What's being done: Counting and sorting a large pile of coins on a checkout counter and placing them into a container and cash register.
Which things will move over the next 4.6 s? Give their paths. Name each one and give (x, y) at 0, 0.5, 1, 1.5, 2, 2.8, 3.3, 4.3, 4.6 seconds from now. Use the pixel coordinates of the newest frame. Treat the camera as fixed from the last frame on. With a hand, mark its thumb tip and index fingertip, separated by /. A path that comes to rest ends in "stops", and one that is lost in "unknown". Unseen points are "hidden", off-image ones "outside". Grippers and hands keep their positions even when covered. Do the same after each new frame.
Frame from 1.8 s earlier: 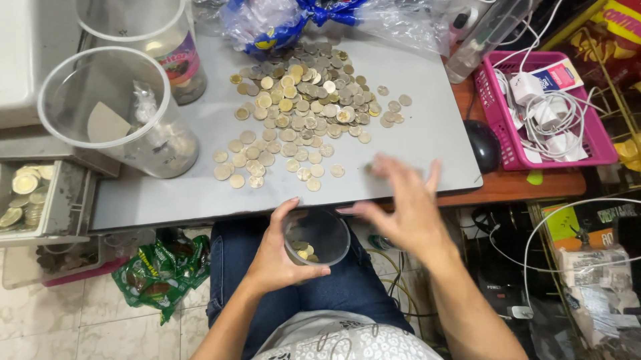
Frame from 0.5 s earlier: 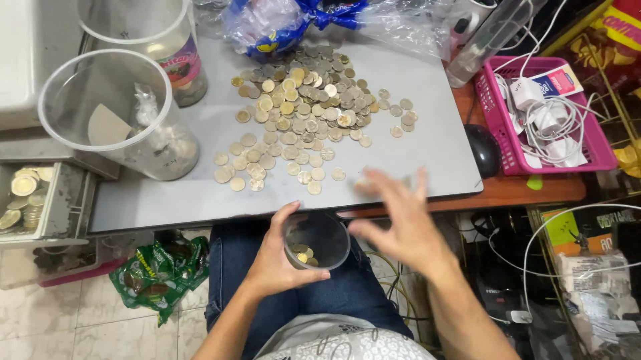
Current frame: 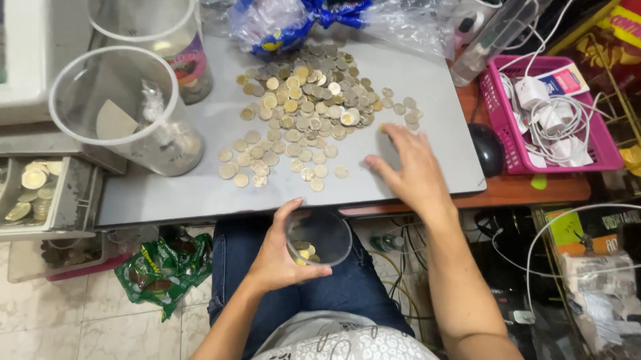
right hand: (366, 161)/(381, 127) (346, 156)/(370, 108) (358, 165)/(368, 120) (342, 244)/(336, 197) (375, 143)/(365, 131) (360, 138)/(364, 109) (355, 137)/(360, 112) (358, 155)/(370, 114) (354, 255)/(333, 203)

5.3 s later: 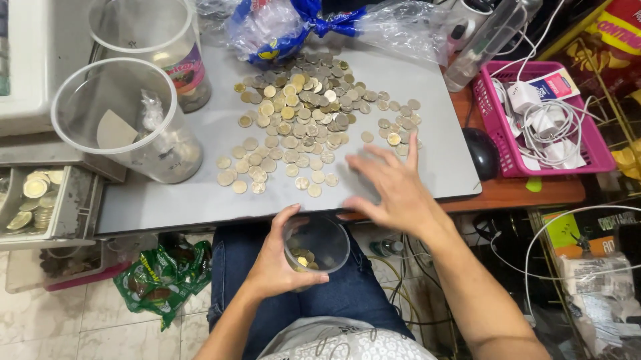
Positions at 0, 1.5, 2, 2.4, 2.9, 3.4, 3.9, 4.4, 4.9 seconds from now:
clear plastic cup with gold coins: (316, 246) (315, 246) (316, 245) (317, 245) (317, 245) (300, 244) (303, 242) (300, 241) (293, 240)
left hand: (326, 280)/(298, 208) (326, 279)/(298, 207) (327, 279)/(298, 207) (326, 281)/(298, 207) (326, 282)/(299, 207) (314, 272)/(270, 193) (316, 271)/(280, 199) (314, 272)/(281, 201) (307, 267)/(269, 199)
right hand: (343, 206)/(345, 160) (355, 169)/(356, 120) (351, 176)/(359, 123) (349, 223)/(347, 168) (342, 260)/(340, 202) (296, 167)/(281, 145) (295, 100)/(291, 77) (312, 161)/(294, 134) (294, 210)/(284, 183)

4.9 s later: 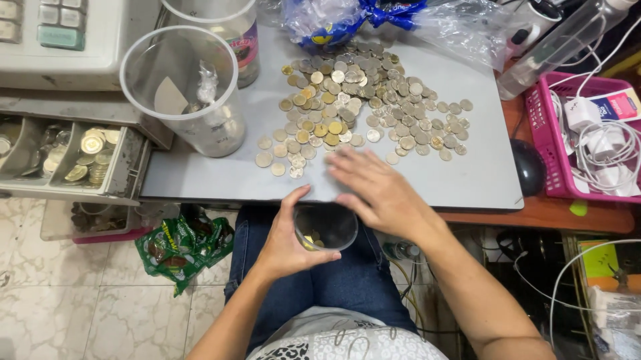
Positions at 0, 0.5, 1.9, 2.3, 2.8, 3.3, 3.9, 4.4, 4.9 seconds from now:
right hand: (333, 199)/(325, 171) (327, 191)/(323, 161) (322, 231)/(314, 194) (327, 225)/(323, 180) (318, 213)/(319, 164) (327, 162)/(323, 135) (318, 162)/(322, 119) (314, 168)/(316, 102) (322, 235)/(314, 180)

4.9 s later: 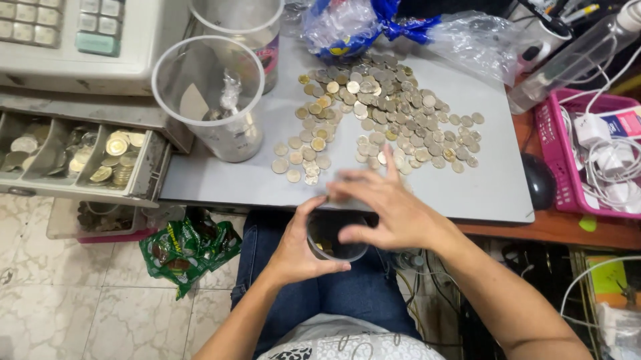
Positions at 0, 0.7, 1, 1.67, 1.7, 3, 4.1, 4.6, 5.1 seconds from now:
clear plastic cup with gold coins: (337, 236) (337, 237) (338, 235) (337, 238) (338, 238) (347, 239) (349, 241) (351, 240) (350, 253)
pile of silver and gold coins: (371, 115) (371, 115) (371, 115) (370, 115) (370, 115) (386, 114) stops
left hand: (346, 269)/(323, 194) (345, 268)/(322, 195) (347, 268)/(323, 194) (346, 269)/(323, 196) (346, 269)/(323, 196) (359, 272)/(338, 195) (358, 274)/(339, 197) (359, 274)/(340, 200) (362, 293)/(343, 214)
right hand: (337, 242)/(328, 188) (344, 190)/(346, 136) (348, 228)/(336, 181) (342, 166)/(347, 135) (343, 167)/(348, 136) (396, 214)/(404, 185) (411, 149)/(399, 138) (500, 185)/(496, 183) (479, 193)/(476, 182)

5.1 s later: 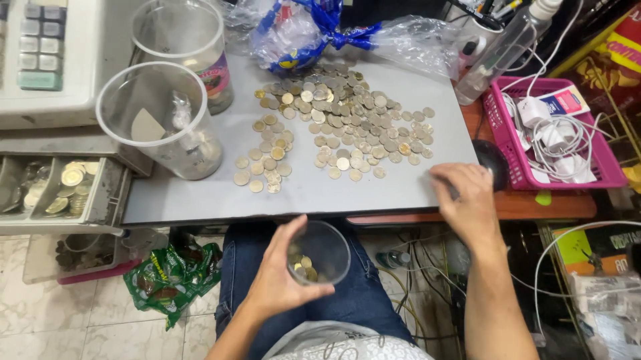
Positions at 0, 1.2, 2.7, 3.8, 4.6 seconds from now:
clear plastic cup with gold coins: (317, 254) (417, 39) (374, 59) stops
left hand: (331, 291)/(305, 217) (270, 204)/(239, 144) outside outside outside
right hand: (432, 182)/(428, 172) (426, 42)/outside outside outside outside

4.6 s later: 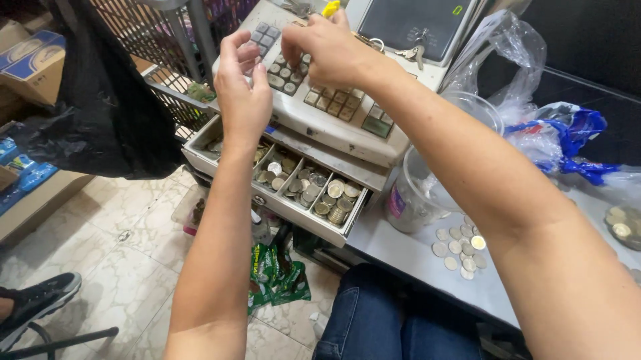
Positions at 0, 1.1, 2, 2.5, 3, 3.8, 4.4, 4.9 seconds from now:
white paper receipt: hidden hidden outside (352, 12) (437, 69) (576, 325) (605, 322) (602, 320)
left hand: (258, 67)/(251, 36) (253, 72)/(250, 41) (262, 74)/(256, 45) (266, 68)/(258, 41) (350, 141)/(336, 112) (556, 317)/(570, 318) (591, 318)/(599, 312) (594, 330)/(586, 322)
right hand: (320, 70)/(292, 63) (357, 99)/(338, 119) (335, 5)/(335, 7) unknown

